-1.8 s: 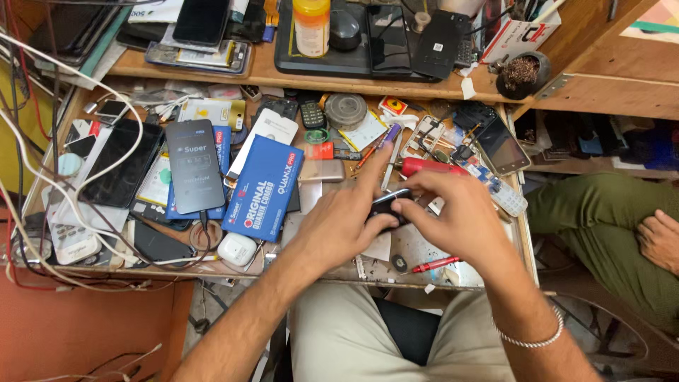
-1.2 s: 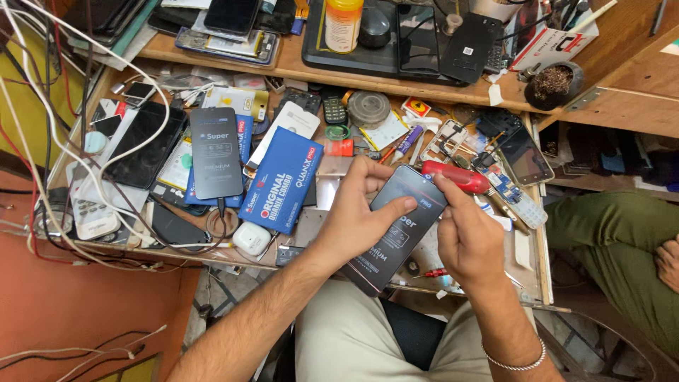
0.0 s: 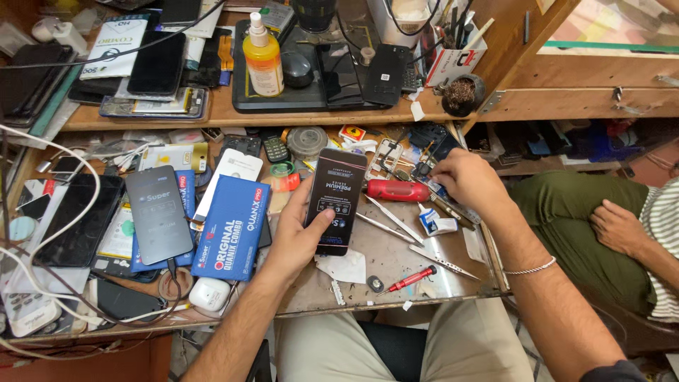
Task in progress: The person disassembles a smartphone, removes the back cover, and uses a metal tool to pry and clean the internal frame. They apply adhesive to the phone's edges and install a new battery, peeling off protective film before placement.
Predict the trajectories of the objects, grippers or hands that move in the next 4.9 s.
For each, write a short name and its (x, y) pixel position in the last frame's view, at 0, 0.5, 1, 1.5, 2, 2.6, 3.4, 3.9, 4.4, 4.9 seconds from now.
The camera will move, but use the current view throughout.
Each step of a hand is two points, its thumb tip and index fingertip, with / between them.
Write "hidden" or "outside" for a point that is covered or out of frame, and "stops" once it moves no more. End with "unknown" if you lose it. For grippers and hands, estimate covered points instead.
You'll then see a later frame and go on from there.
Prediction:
light blue smartphone with printed screen film: (335, 202) (339, 208) (340, 209) (334, 198) (361, 211) (339, 210) (367, 199) (366, 218) (346, 213) (345, 217)
thin pink rubber band: hidden hidden (354, 224) (347, 248) (396, 209) (361, 204) hidden hidden (362, 194) (356, 199)
left hand: (334, 212)/(323, 171) (347, 224)/(348, 206) (351, 231)/(350, 223) (342, 226)/(341, 221) (346, 233)/(345, 188) (332, 214)/(333, 200) (335, 226)/(332, 203) (338, 239)/(371, 212) (340, 214)/(326, 187) (338, 216)/(327, 193)
right hand: (435, 178)/(434, 174) (393, 199)/(391, 197) (358, 222)/(358, 225) (389, 283)/(369, 285) (430, 245)/(446, 167) (390, 218)/(414, 234) (395, 192)/(390, 175) (378, 223)/(370, 204) (397, 206)/(404, 198) (382, 212)/(382, 204)

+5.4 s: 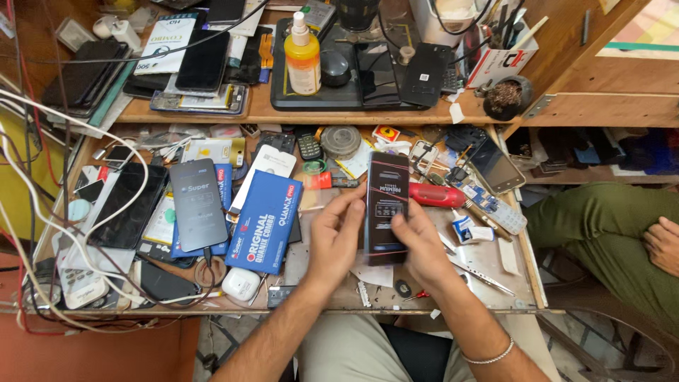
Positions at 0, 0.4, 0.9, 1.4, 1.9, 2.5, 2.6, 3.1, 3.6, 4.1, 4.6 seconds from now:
light blue smartphone with printed screen film: (386, 208) (384, 216) (390, 218) (371, 221) (367, 223) (391, 215) (394, 208) (373, 213) (369, 217) (340, 222) (347, 225)
thin pink rubber band: (386, 194) (379, 202) (386, 207) (372, 215) (376, 216) (394, 215) (405, 206) (381, 219) (373, 229) (343, 226) (349, 228)
left hand: (362, 204)/(365, 188) (358, 204)/(359, 199) (365, 215)/(368, 212) (365, 208)/(370, 196) (366, 209)/(369, 199) (379, 228)/(376, 206) (368, 212)/(368, 198) (334, 196)/(341, 180) (348, 204)/(354, 189) (298, 191)/(310, 182) (338, 199)/(338, 183)
right hand: (395, 214)/(384, 195) (396, 213)/(378, 203) (401, 214)/(385, 204) (402, 213)/(387, 203) (395, 220)/(397, 217) (408, 218)/(411, 190) (412, 215)/(414, 194) (402, 228)/(407, 218) (387, 236)/(389, 228) (424, 185)/(422, 172) (411, 167)/(399, 164)

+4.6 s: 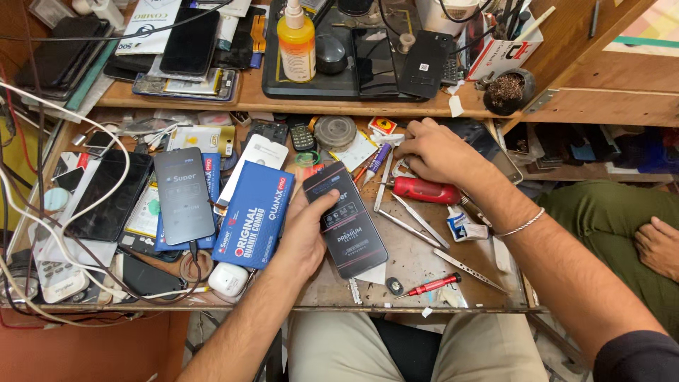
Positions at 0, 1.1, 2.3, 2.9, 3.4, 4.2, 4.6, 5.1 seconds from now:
light blue smartphone with printed screen film: (345, 220) (349, 227) (349, 220) (347, 228) (324, 221) (290, 234) (292, 231) (335, 228)
thin pink rubber band: (346, 223) (351, 231) (352, 235) (355, 245) (340, 241) (293, 237) (296, 234) (339, 234)
thin pink rubber band: hidden hidden (396, 185) (359, 226) (331, 216) (287, 234) (288, 231) (338, 225)
left hand: (336, 192)/(337, 175) (346, 202)/(340, 173) (346, 201)/(336, 171) (341, 227)/(331, 202) (312, 213)/(297, 187) (226, 188)/(296, 156) (234, 187)/(290, 164) (271, 169)/(295, 176)
right hand: (413, 161)/(400, 158) (398, 167)/(398, 164) (410, 249)/(419, 169) (357, 276)/(355, 230) (349, 260)/(353, 238) (317, 307)/(330, 254) (332, 285)/(328, 250) (372, 268)/(366, 231)

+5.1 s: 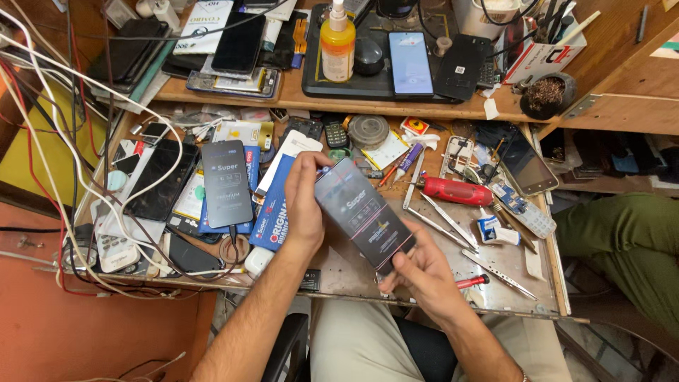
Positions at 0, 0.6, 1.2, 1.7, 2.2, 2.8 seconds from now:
light blue smartphone with printed screen film: (363, 216) (360, 220) (387, 198) (371, 192) (367, 199) (354, 187)
thin pink rubber band: (367, 223) (362, 227) (394, 208) (375, 201) (369, 204) (357, 193)
thin pink rubber band: (366, 214) (364, 218) (394, 190) (377, 190) (363, 199) (359, 185)
left hand: (307, 157)/(328, 165) (306, 154)/(331, 167) (381, 190)/(390, 179) (364, 178)/(373, 166) (331, 170)/(384, 162) (294, 164)/(352, 143)
right hand: (397, 258)/(392, 223) (384, 264)/(380, 231) (390, 225)/(417, 202) (456, 204)/(462, 184) (369, 256)/(364, 229) (396, 230)/(393, 210)

